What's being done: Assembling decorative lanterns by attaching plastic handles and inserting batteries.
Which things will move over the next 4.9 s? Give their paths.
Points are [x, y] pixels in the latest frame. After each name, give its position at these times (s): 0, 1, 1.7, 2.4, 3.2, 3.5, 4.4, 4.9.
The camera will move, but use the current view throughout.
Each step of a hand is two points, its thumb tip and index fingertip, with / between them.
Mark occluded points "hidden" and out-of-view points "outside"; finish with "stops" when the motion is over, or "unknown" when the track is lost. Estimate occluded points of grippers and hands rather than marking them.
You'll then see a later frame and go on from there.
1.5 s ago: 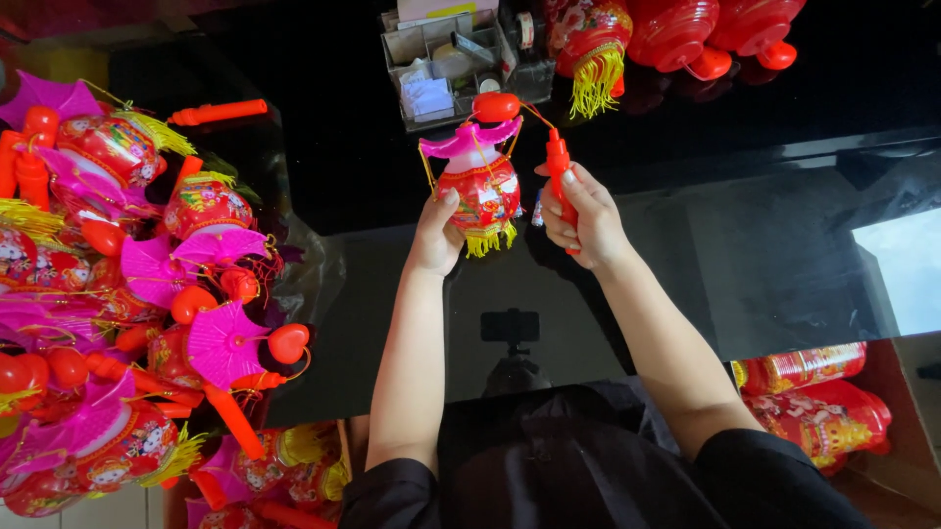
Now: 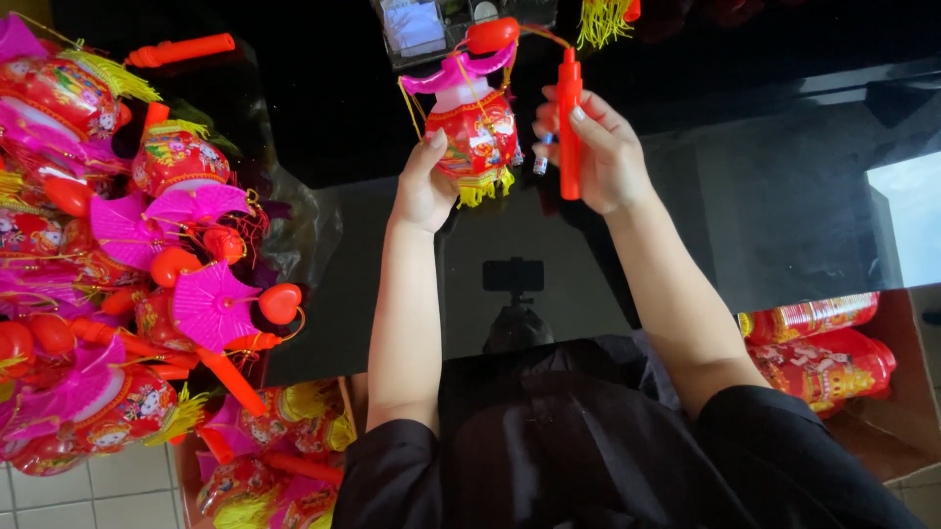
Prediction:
small red lantern with pink roof and yellow tassel: [470, 132] [531, 269] [432, 221] [395, 209] stops
red plastic handle tube: [569, 129] [569, 218] [544, 167] [547, 159] [532, 169] stops
left hand: [441, 139]/[465, 116] [498, 283]/[496, 263] [443, 202]/[394, 200] [523, 153]/[524, 117] [488, 143]/[491, 131] [482, 142]/[487, 133] [489, 143]/[490, 132] [490, 144]/[493, 131]
right hand: [573, 110]/[549, 92] [562, 255]/[559, 254] [528, 164]/[517, 136] [543, 177]/[547, 144] [551, 192]/[568, 185] [542, 201]/[563, 181] [554, 188]/[555, 155] [547, 188]/[546, 157]

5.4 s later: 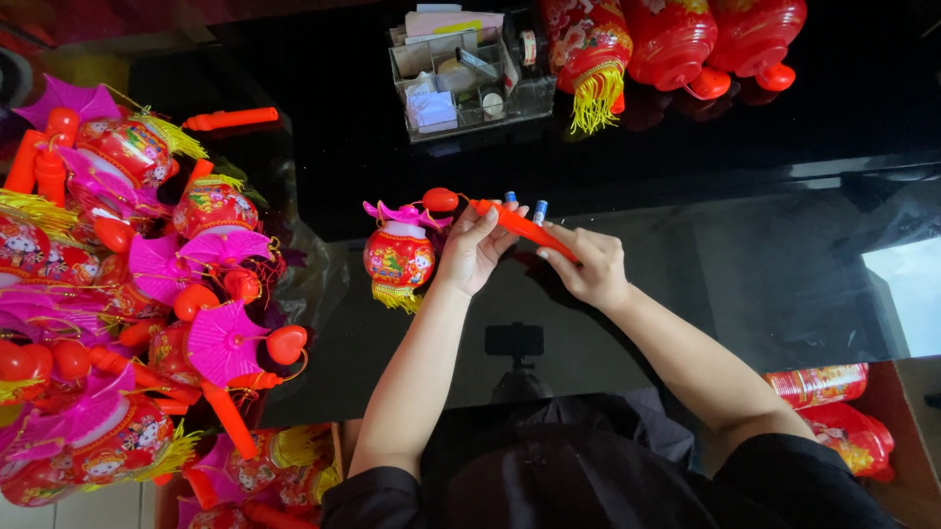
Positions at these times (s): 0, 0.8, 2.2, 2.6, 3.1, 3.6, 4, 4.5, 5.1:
red plastic handle tube: [538, 235] [463, 209] [486, 219] [493, 219] [494, 223] [530, 192] [520, 228] [521, 238] [517, 228]
blue and white AA battery: [540, 213] [540, 213] [540, 213] [533, 181] [539, 165] [547, 148] hidden hidden hidden
left hand: [494, 208]/[496, 197] [449, 199]/[476, 202] [474, 204]/[479, 215] [480, 205]/[483, 215] [481, 205]/[485, 216] [476, 193]/[481, 184] [498, 204]/[493, 191] [498, 207]/[495, 184] [500, 206]/[491, 183]
right hand: [545, 250]/[545, 230] [527, 206]/[536, 193] [524, 191]/[542, 170] [536, 181]/[542, 163] [510, 198]/[508, 176] [529, 183]/[516, 174] [510, 235]/[516, 212] [516, 225]/[508, 225] [506, 238]/[511, 215]

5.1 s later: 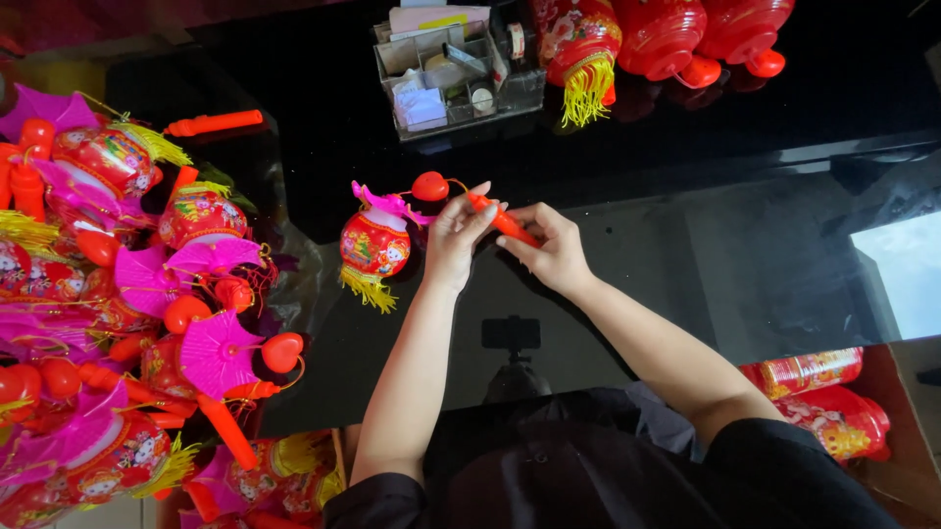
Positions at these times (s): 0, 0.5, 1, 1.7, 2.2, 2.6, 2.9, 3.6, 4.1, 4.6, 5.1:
small red lantern with pink roof and yellow tassel: [375, 242] [375, 242] [375, 242] [375, 242] [375, 242] [375, 242] [375, 242] [375, 242] [447, 197] [470, 210] [476, 218]
red plastic handle tube: [513, 229] [511, 226] [514, 232] [511, 233] [511, 234] [521, 261] [530, 235] [545, 207] stops
left hand: [495, 208]/[485, 184] [497, 207]/[487, 184] [494, 209]/[482, 182] [494, 219]/[485, 188] [501, 225]/[492, 196] [501, 233]/[499, 205] [505, 217]/[511, 190] [493, 276]/[519, 241] [461, 206]/[416, 165] [440, 200]/[473, 204] [459, 212]/[480, 204]
right hand: [502, 240]/[507, 217] [512, 225]/[510, 208] [510, 226]/[498, 219] [503, 245]/[503, 216] [502, 250]/[505, 227] [513, 242]/[505, 255] [521, 212]/[516, 239] [540, 194]/[521, 208] [537, 188]/[517, 198] stops

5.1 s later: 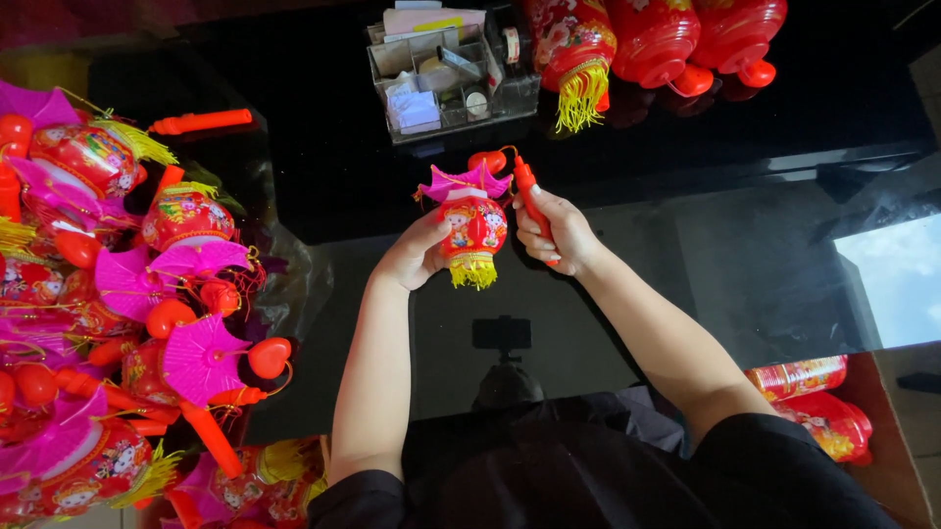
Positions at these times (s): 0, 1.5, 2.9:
small red lantern with pink roof and yellow tassel: [470, 225] [472, 225] [497, 325]
red plastic handle tube: [537, 213] [540, 225] [551, 286]
left hand: [452, 216]/[474, 207] [450, 211]/[471, 205] [493, 346]/[481, 256]
right hand: [533, 187]/[516, 204] [528, 197]/[515, 205] [558, 333]/[539, 298]

